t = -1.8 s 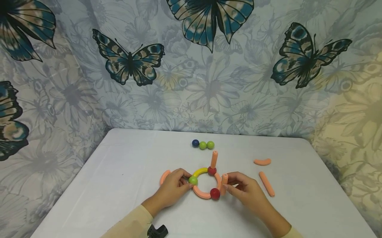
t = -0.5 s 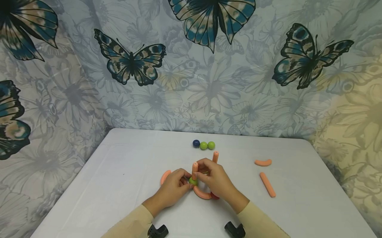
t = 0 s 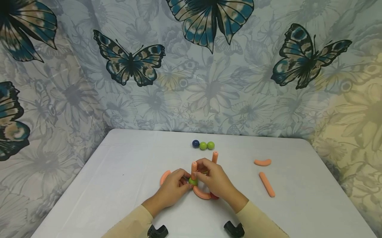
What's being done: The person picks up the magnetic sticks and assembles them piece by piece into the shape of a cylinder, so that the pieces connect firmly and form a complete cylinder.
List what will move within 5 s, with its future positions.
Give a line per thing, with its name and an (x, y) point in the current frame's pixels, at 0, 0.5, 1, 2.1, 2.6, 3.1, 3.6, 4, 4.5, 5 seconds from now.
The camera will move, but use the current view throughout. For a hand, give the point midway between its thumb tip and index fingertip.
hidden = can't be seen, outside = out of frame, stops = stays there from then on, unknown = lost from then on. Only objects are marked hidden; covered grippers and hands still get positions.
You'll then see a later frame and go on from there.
straight peach magnetic stick: (267, 184) (267, 184) (267, 184) (267, 184) (264, 180) (267, 180) (249, 181) (234, 185) (219, 185) (217, 183)
right hand: (199, 171) (208, 171) (237, 167) (275, 169) (268, 175) (270, 173) (255, 176) (239, 182) (226, 183) (221, 183)

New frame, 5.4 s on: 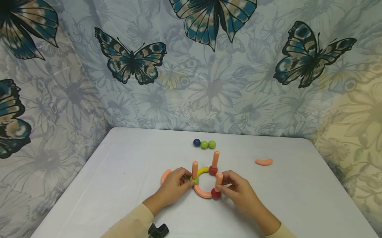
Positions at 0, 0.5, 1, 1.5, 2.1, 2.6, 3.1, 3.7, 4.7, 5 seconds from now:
green magnetic ball: (212, 144) (212, 144) (212, 144) (212, 144) (212, 144) (212, 144) (212, 144) (219, 148) (220, 144) (216, 147)
right hand: (222, 185) (220, 187) (220, 189) (219, 190) (222, 189) (228, 158) (219, 146) (221, 147) (224, 144) (219, 147)

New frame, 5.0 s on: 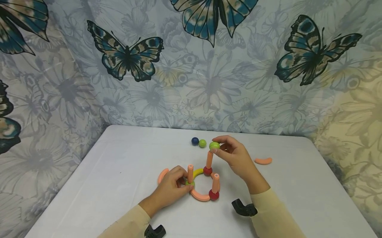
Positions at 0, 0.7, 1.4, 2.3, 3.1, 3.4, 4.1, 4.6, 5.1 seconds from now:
green magnetic ball: (202, 143) (202, 143) (202, 143) (202, 143) (208, 147) (219, 151) (235, 145) (226, 151) (199, 165)
right hand: (218, 146) (216, 147) (224, 142) (209, 143) (214, 147) (221, 149) (238, 144) (229, 152) (203, 166)

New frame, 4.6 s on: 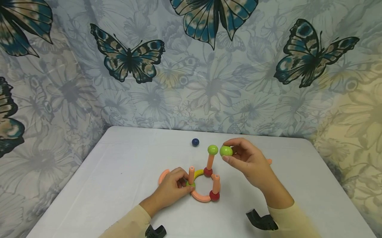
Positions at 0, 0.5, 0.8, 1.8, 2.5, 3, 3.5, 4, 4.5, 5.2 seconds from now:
green magnetic ball: (226, 152) (200, 166) (195, 165) stops
dark blue magnetic ball: (195, 142) (195, 142) (195, 142) (195, 142) (195, 142) (195, 142) (195, 142) (200, 145) (213, 144) (231, 141)
right hand: (230, 153) (203, 167) (198, 166) (222, 147) (225, 140) (212, 139) (203, 142) (202, 147) (215, 147) (233, 140)

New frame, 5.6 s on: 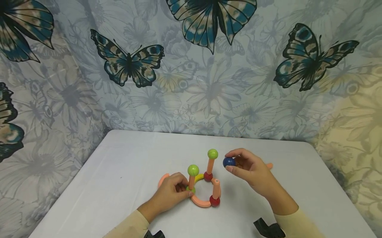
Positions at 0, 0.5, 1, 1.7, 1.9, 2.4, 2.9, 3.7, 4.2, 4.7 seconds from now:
dark blue magnetic ball: (229, 163) (219, 177) stops
curved peach magnetic stick: (161, 179) (161, 179) (161, 179) (161, 179) (161, 179) (161, 179) (162, 181) (162, 172) (173, 166) (188, 156)
left hand: (196, 192) (196, 192) (196, 191) (197, 188) (187, 174) (168, 162) (174, 176) (171, 165) (182, 158) (200, 151)
right hand: (232, 163) (223, 178) (221, 182) (221, 196) (220, 199) (219, 202) stops

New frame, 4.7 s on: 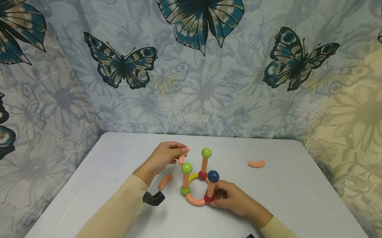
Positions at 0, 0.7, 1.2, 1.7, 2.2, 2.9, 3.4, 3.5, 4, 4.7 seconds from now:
curved peach magnetic stick: (182, 155) (190, 155) stops
curved peach magnetic stick: (164, 180) (164, 180) (164, 180) (164, 180) (166, 184) (170, 184) (183, 190) (186, 190) (190, 185) (190, 185)
left hand: (194, 150) (199, 151) (200, 152) (184, 159) (175, 184) (178, 185) (190, 191) (192, 191) (197, 188) (194, 190)
right hand: (214, 200) (214, 200) (214, 200) (215, 200) (215, 200) (214, 199) (213, 195) (213, 192) stops

